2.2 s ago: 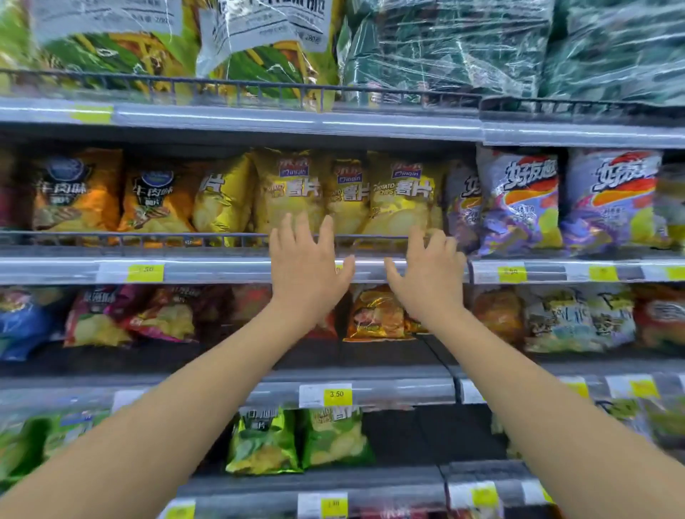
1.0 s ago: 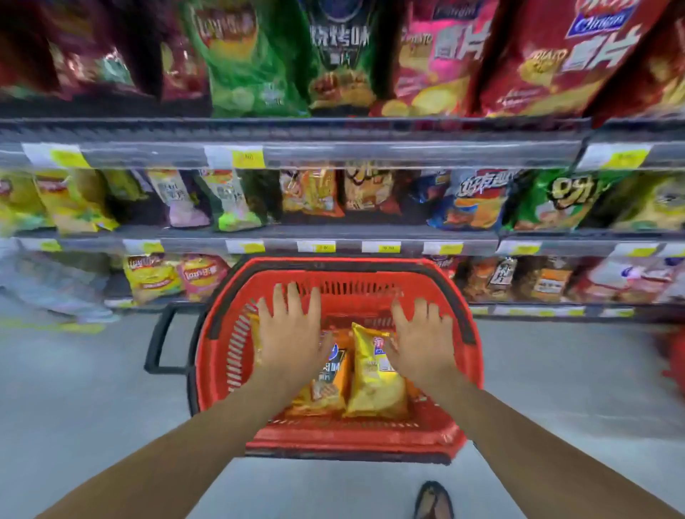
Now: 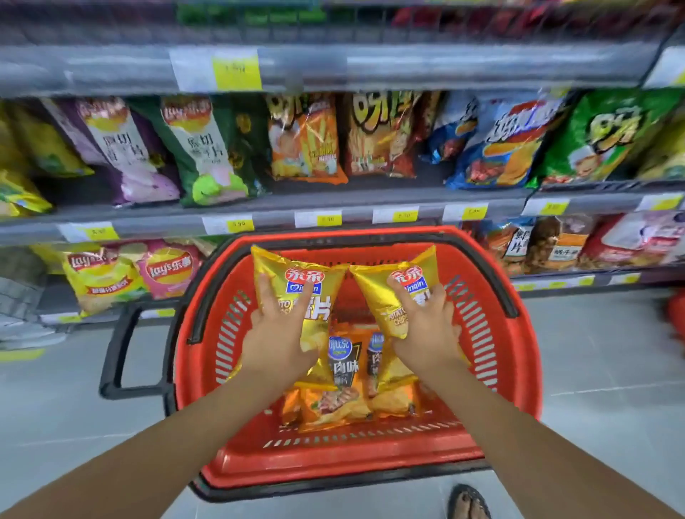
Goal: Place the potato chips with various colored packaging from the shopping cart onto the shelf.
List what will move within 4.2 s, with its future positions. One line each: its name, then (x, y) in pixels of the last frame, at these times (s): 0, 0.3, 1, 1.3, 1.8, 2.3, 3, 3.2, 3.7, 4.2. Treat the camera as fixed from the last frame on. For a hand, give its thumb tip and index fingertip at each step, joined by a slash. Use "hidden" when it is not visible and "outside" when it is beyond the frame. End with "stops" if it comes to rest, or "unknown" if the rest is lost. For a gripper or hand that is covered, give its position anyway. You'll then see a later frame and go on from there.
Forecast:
yellow Qinqin potato chip bag: (294, 316) (380, 114) hidden hidden hidden hidden hidden hidden hidden hidden
yellow Qinqin potato chip bag: (405, 312) (542, 114) hidden hidden hidden hidden hidden hidden hidden hidden
left hand: (322, 345)/(311, 274) (420, 200)/(404, 26) unknown
right hand: (394, 336)/(393, 274) (506, 166)/(526, 35) unknown

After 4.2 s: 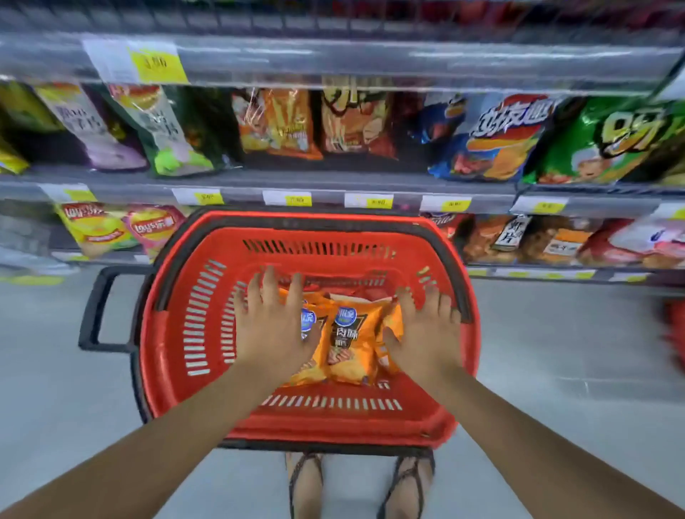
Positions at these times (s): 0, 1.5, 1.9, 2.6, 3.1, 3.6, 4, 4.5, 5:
orange beef-flavor chip bag: (304, 340) (226, 235) hidden hidden hidden hidden hidden hidden hidden
orange beef-flavor chip bag: (352, 340) (365, 228) hidden hidden hidden hidden hidden hidden hidden
left hand: (313, 328)/(289, 281) (245, 285)/(225, 191) unknown
right hand: (388, 339)/(407, 300) (356, 253)/(379, 181) unknown

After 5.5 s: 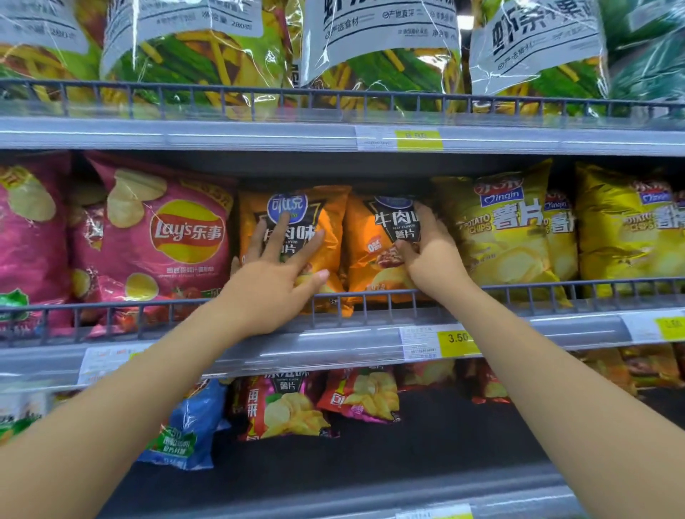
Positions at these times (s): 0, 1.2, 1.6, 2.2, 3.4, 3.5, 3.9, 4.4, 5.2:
orange beef-flavor chip bag: (383, 244) (450, 258) stops
left hand: (327, 268)/(323, 227) (456, 426)/(416, 364) outside outside outside outside outside outside outside
right hand: (399, 240)/(416, 199) (501, 422)/(504, 357) outside outside outside outside outside outside outside

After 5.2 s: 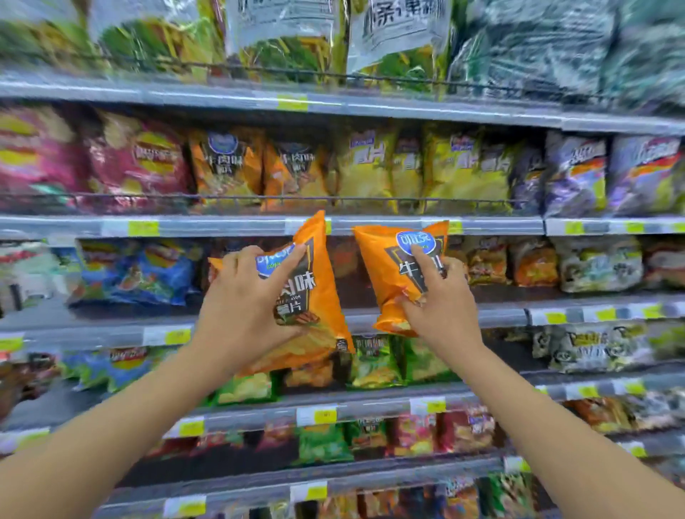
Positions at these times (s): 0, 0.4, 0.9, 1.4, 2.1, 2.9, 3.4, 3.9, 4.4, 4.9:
orange beef-flavor chip bag: (287, 294) (281, 206) (236, 179) (231, 162) (228, 159) (228, 158) (232, 161) (230, 162) (224, 160) (224, 160)
orange beef-flavor chip bag: (401, 276) (381, 192) (321, 171) (299, 158) (295, 156) (302, 161) (305, 162) stops
left hand: (308, 333)/(293, 249) (299, 230)/(285, 151) (253, 191)/(242, 124) (240, 166)/(233, 140) (250, 177)/(233, 133) (250, 179)/(230, 132) (254, 167)/(234, 129) (253, 171)/(232, 134) (299, 260)/(283, 232) (338, 460)/(322, 422)
right hand: (400, 295)/(414, 246) (378, 203)/(392, 159) (315, 171)/(324, 133) (284, 159)/(295, 129) (272, 180)/(292, 128) (276, 178)/(300, 135) (282, 166)/(314, 133) (282, 174)/(313, 134) (323, 252)/(333, 227) (385, 474)/(387, 436)

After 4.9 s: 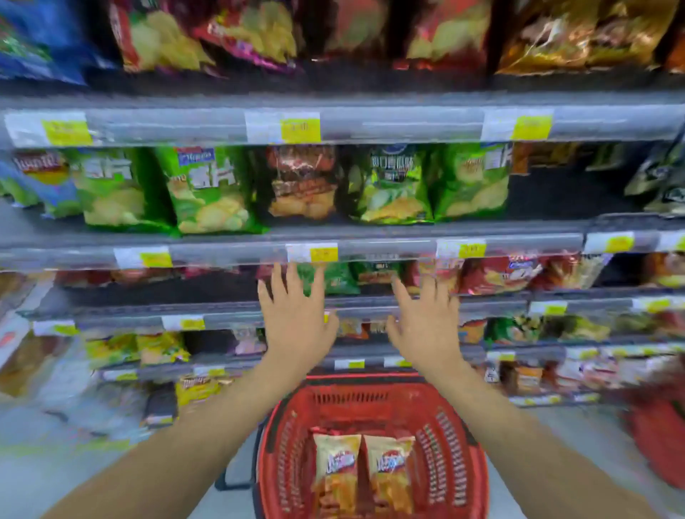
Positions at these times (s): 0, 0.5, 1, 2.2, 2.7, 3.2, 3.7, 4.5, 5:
cream and orange Orion chip bag: (336, 474) (336, 474) (341, 473) (282, 412) hidden hidden outside outside outside
cream and orange Orion chip bag: (391, 474) (391, 474) (384, 473) (405, 387) (631, 392) outside outside outside outside
left hand: (335, 311)/(316, 266) (340, 443)/(326, 408) (351, 467)/(340, 428) (305, 387)/(287, 310) (258, 366)/(201, 174) (552, 136)/outside outside (621, 27)/outside (665, 26)/(596, 26)
right hand: (393, 327)/(402, 287) (387, 459)/(404, 429) (372, 467)/(388, 429) (404, 325)/(426, 288) (509, 183)/(582, 103) outside outside outside outside/(680, 32)

